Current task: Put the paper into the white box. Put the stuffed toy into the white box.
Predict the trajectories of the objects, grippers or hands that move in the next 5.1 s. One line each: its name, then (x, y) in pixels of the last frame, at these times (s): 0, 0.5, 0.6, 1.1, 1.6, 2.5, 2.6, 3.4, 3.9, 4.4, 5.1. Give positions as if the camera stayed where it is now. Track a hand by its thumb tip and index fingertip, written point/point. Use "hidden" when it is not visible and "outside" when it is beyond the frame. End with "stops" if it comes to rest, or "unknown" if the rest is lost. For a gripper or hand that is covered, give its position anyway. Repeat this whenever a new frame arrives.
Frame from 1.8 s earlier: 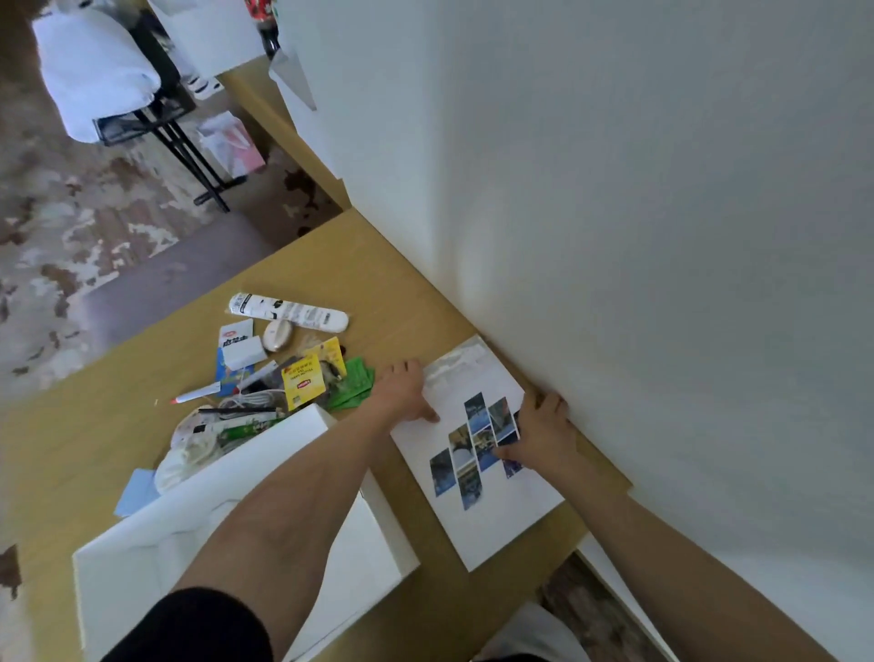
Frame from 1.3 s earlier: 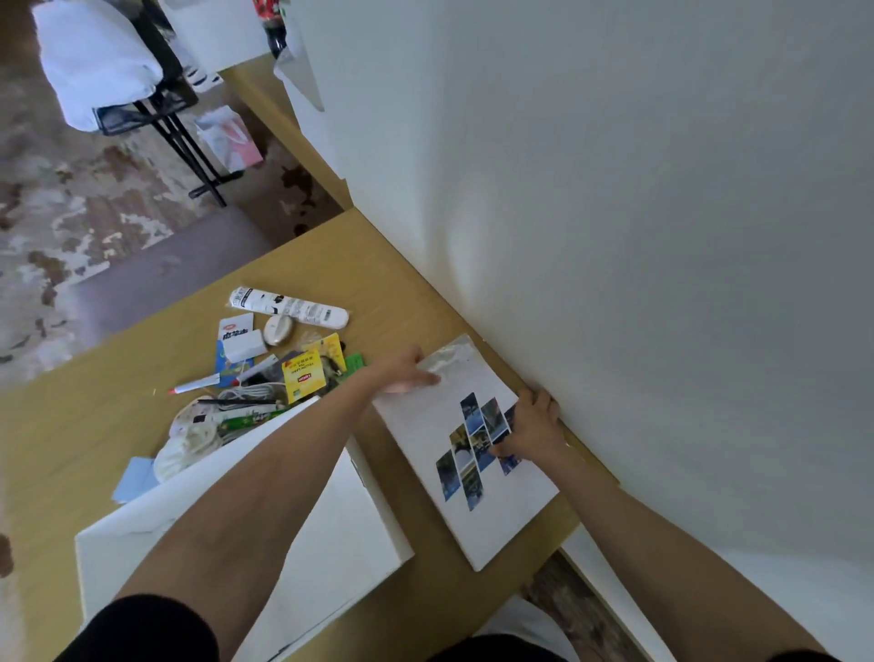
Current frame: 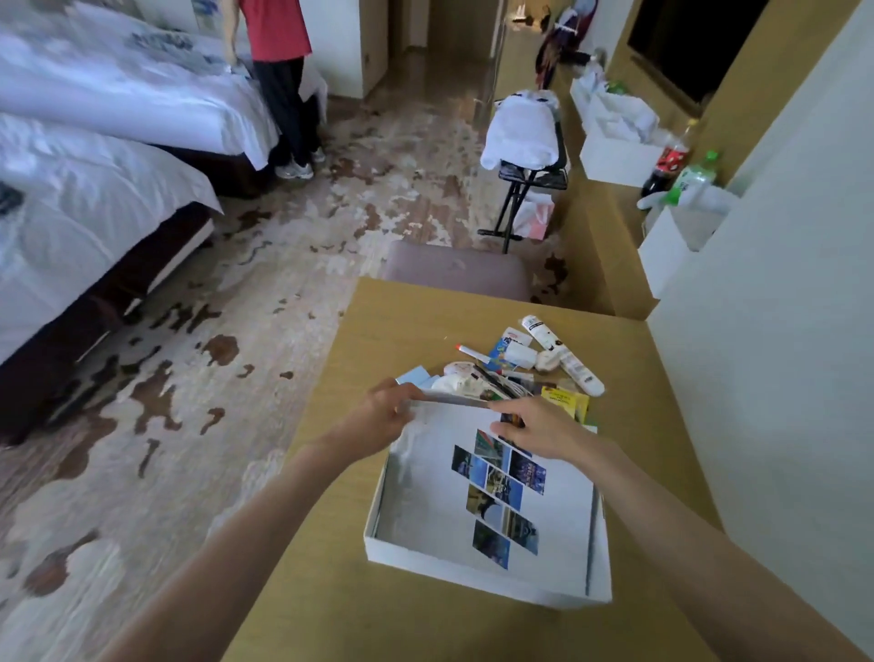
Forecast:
cream soft cloth toy: (455, 384) (455, 384) (455, 384) (455, 384) (465, 387) (384, 371) (387, 372) (405, 352) (464, 414) (471, 462) (425, 462)
white soft cloth toy with animal face: (462, 370) (462, 370) (462, 370) (462, 370) (462, 370) (462, 370) (458, 375) (467, 334) (467, 398) (461, 446) (426, 445)
left hand: (406, 409)/(421, 390) (429, 446)/(447, 428) (436, 459)/(450, 438) (471, 452)/(480, 449) (461, 396)/(453, 375) (373, 371)/(370, 375) (374, 371)/(370, 374) (391, 352)/(397, 355) (469, 403)/(463, 402) (433, 454)/(445, 446) (396, 447)/(390, 442)
right hand: (491, 425)/(486, 403) (509, 477)/(504, 426) (508, 486)/(503, 441) (513, 449)/(504, 437) (523, 392)/(531, 417) (452, 385)/(447, 385) (461, 375)/(455, 371) (471, 320)/(469, 318) (480, 400)/(491, 399) (485, 434)/(455, 442) (429, 435)/(440, 427)

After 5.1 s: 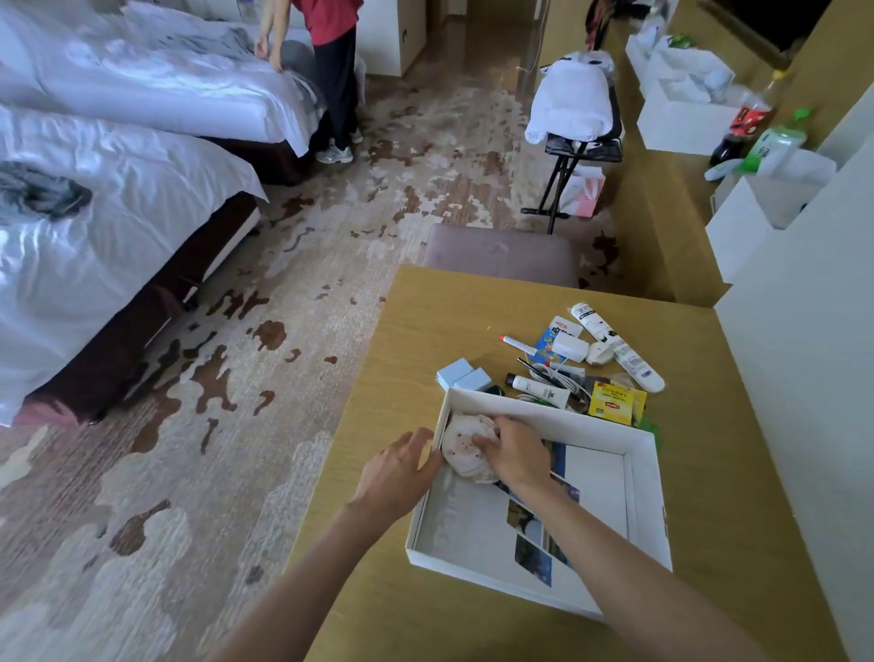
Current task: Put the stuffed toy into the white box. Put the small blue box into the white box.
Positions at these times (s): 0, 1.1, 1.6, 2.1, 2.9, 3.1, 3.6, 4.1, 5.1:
cream soft cloth toy: (468, 461) (476, 428) stops
small light blue box: (455, 373) (455, 377) (392, 382) (389, 391) (489, 473) (491, 517) (486, 528) (448, 545) (446, 547)
small light blue box: (472, 382) (472, 382) (463, 386) (457, 349) (548, 505) (552, 525) (533, 531) (493, 555) (489, 554)
left hand: (438, 448)/(432, 441) (452, 391)/(463, 368) (398, 376)/(390, 378) (397, 404)/(389, 392) (511, 513)/(479, 456) (485, 546)/(500, 488) (476, 562)/(502, 505) (442, 518)/(444, 516) (439, 522)/(443, 521)
right hand: (472, 434)/(483, 425) (521, 386)/(518, 391) (462, 393)/(463, 365) (447, 355)/(455, 351) (541, 473)/(540, 497) (540, 503)/(546, 521) (522, 537)/(524, 526) (488, 539)/(492, 553) (488, 547)/(481, 533)

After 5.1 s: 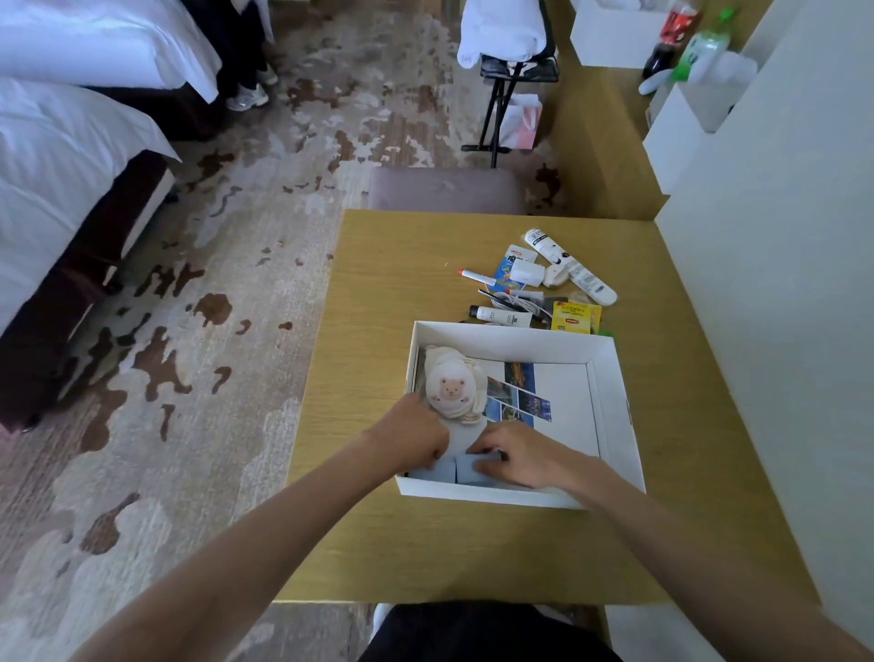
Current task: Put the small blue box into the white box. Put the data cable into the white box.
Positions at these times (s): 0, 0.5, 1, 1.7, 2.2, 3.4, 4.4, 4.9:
coiled white data cable: hidden hidden (509, 323) (502, 332) (476, 315) (522, 373) (455, 363) (488, 363)
coiled grey-white data cable: hidden hidden hidden hidden (509, 315) (613, 337) (501, 379) (513, 369)
left hand: (424, 449)/(428, 449) (456, 389)/(471, 393) (484, 308)/(491, 311) (494, 339)/(487, 331) (464, 298)/(462, 299) (485, 377)/(511, 363) (461, 350)/(466, 353) (485, 379)/(478, 366)
right hand: (473, 463)/(464, 453) (495, 418)/(486, 389) (570, 309)/(562, 296) (527, 327)/(525, 329) (504, 313)/(502, 301) (610, 344)/(593, 339) (510, 388)/(507, 369) (519, 380)/(512, 357)

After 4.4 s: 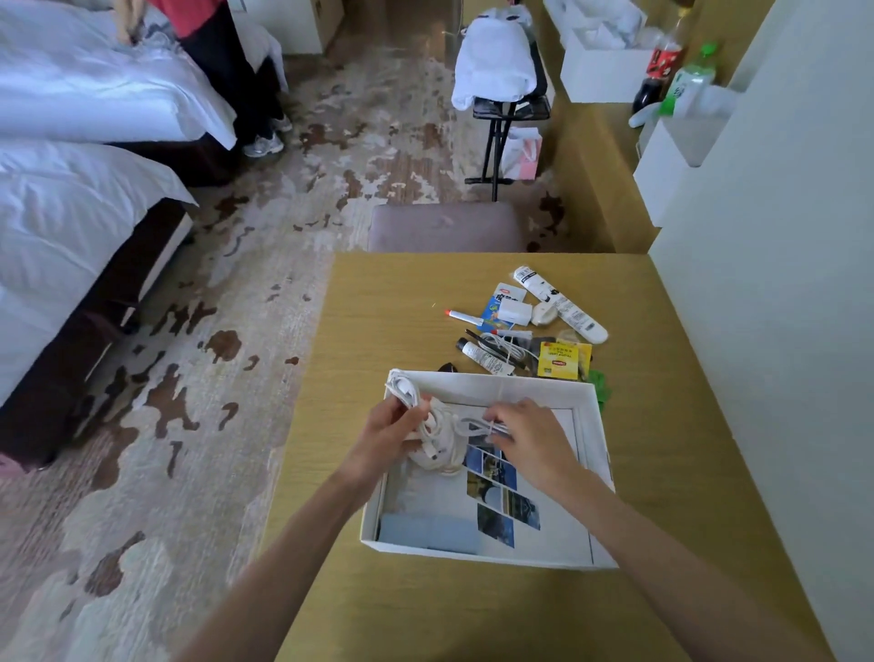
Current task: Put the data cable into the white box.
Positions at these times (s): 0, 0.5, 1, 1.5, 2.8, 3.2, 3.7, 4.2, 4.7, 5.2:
coiled white data cable: (423, 416) (455, 416) (487, 443) (509, 440) (488, 433) stops
coiled grey-white data cable: (481, 427) (494, 415) (502, 421) hidden (479, 412) stops
coiled white data cable: (508, 348) (508, 348) (508, 348) (508, 348) (495, 340) (515, 306) (512, 301) (498, 401) (495, 445) (481, 456)
thin black pen: (494, 348) (494, 348) (494, 348) (494, 348) (482, 344) (505, 311) (496, 305) (442, 360) (471, 489) (428, 515)
left hand: (428, 404)/(435, 406) (452, 434)/(446, 419) (466, 440)/(476, 418) (488, 445)/(503, 418) (457, 333)/(470, 336) (457, 334)/(467, 337) (496, 300)/(493, 307) (439, 375)/(437, 384) (458, 480)/(466, 476) (444, 432)/(451, 433)
right hand: (486, 438)/(483, 419) (499, 428)/(492, 404) (523, 424)/(516, 408) (530, 439)/(525, 425) (502, 353)/(507, 341) (514, 320)/(523, 320) (516, 329)/(526, 323) (511, 426)/(521, 426) (510, 465)/(516, 455) (501, 452)/(503, 442)

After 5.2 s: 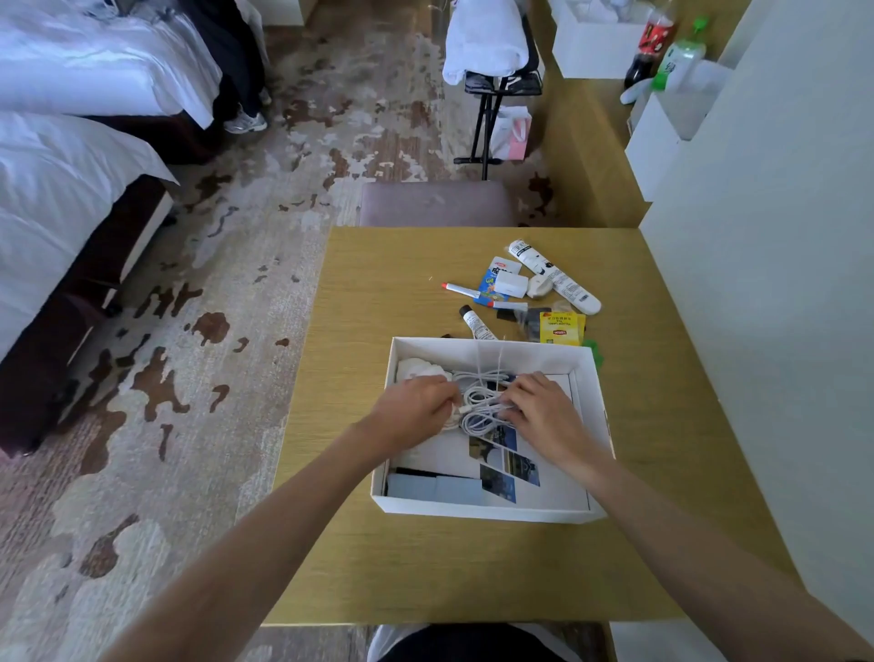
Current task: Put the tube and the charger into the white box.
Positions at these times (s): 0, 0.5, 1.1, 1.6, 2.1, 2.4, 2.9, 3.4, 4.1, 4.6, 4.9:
white tube with black cap: (478, 324) (478, 324) (476, 326) (490, 277) (480, 418) (466, 454) (482, 455) stops
keys with brown fob: hidden hidden (440, 355) (437, 293) (428, 366) (441, 412) (447, 436) stops
white pen with orange tip: (463, 289) (463, 289) (463, 289) (463, 289) (463, 289) (463, 289) (463, 289) (472, 294) (473, 278) (470, 336) (467, 377)
white charger block: (511, 284) (511, 284) (511, 284) (511, 284) (511, 284) (511, 284) (511, 284) (511, 284) (525, 271) (541, 440) (521, 487)
left hand: (449, 394)/(456, 395) (446, 310)/(458, 310) (451, 337)/(442, 339) (442, 271)/(439, 288) (432, 332)/(436, 337) (453, 417)/(458, 408) (481, 383)/(486, 384) (469, 290)/(477, 287) (479, 274)/(474, 274) (488, 385)/(488, 377) (477, 449)/(479, 438)
right hand: (503, 414)/(505, 404) (521, 348)/(518, 345) (474, 332)/(477, 324) (489, 295)/(497, 305) (488, 434)/(489, 430) (489, 459)/(483, 441) (533, 387)/(526, 382) (527, 291)/(524, 284) (522, 282)/(529, 261) (537, 455)/(527, 423) (515, 502)/(507, 470)

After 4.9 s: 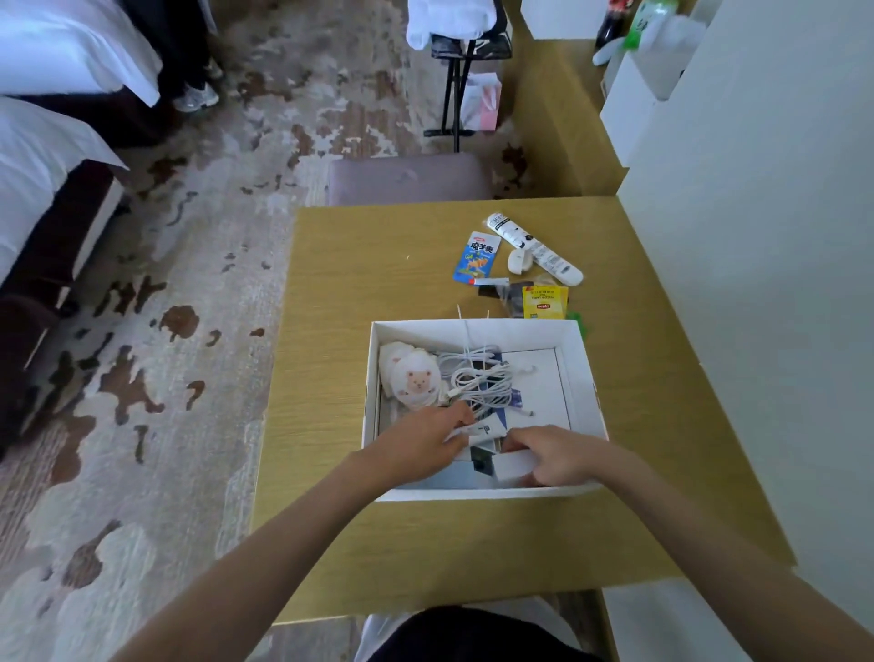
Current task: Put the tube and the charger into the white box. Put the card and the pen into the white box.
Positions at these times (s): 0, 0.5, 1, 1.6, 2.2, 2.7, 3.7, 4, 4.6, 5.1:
white pen with orange tip: (453, 358) (452, 442) (469, 421) (460, 429) (460, 429) (460, 429) (460, 429) hidden hidden hidden
white charger block: (513, 465) (493, 475) stops
blue and white snack packet card: (477, 258) (477, 258) (477, 258) (477, 258) (479, 258) (457, 262) (407, 312) (384, 351) (424, 382) (449, 434)
white pen with orange cap: (489, 281) (489, 281) (489, 281) (489, 281) (496, 285) (491, 292) (533, 296) (430, 404) (449, 423) hidden
black comb: (490, 291) (490, 291) (490, 291) (490, 291) (495, 290) (495, 298) (494, 308) (479, 341) (448, 405) (448, 405)
left hand: (467, 432)/(469, 420) (457, 449)/(459, 436) (468, 419)/(470, 405) (449, 273)/(457, 276) (486, 260)/(456, 248) (459, 264)/(450, 262) (406, 316)/(397, 315) (382, 355)/(378, 356) (414, 386)/(409, 385) (435, 417)/(429, 393)
right hand: (509, 482)/(499, 450) (498, 477)/(483, 463) (495, 439)/(491, 424) (526, 281)/(521, 277) (495, 285)/(497, 280) (498, 306)/(499, 289) (493, 305)/(522, 307) (451, 410)/(430, 404) (463, 401)/(470, 336) (469, 412)/(462, 411)

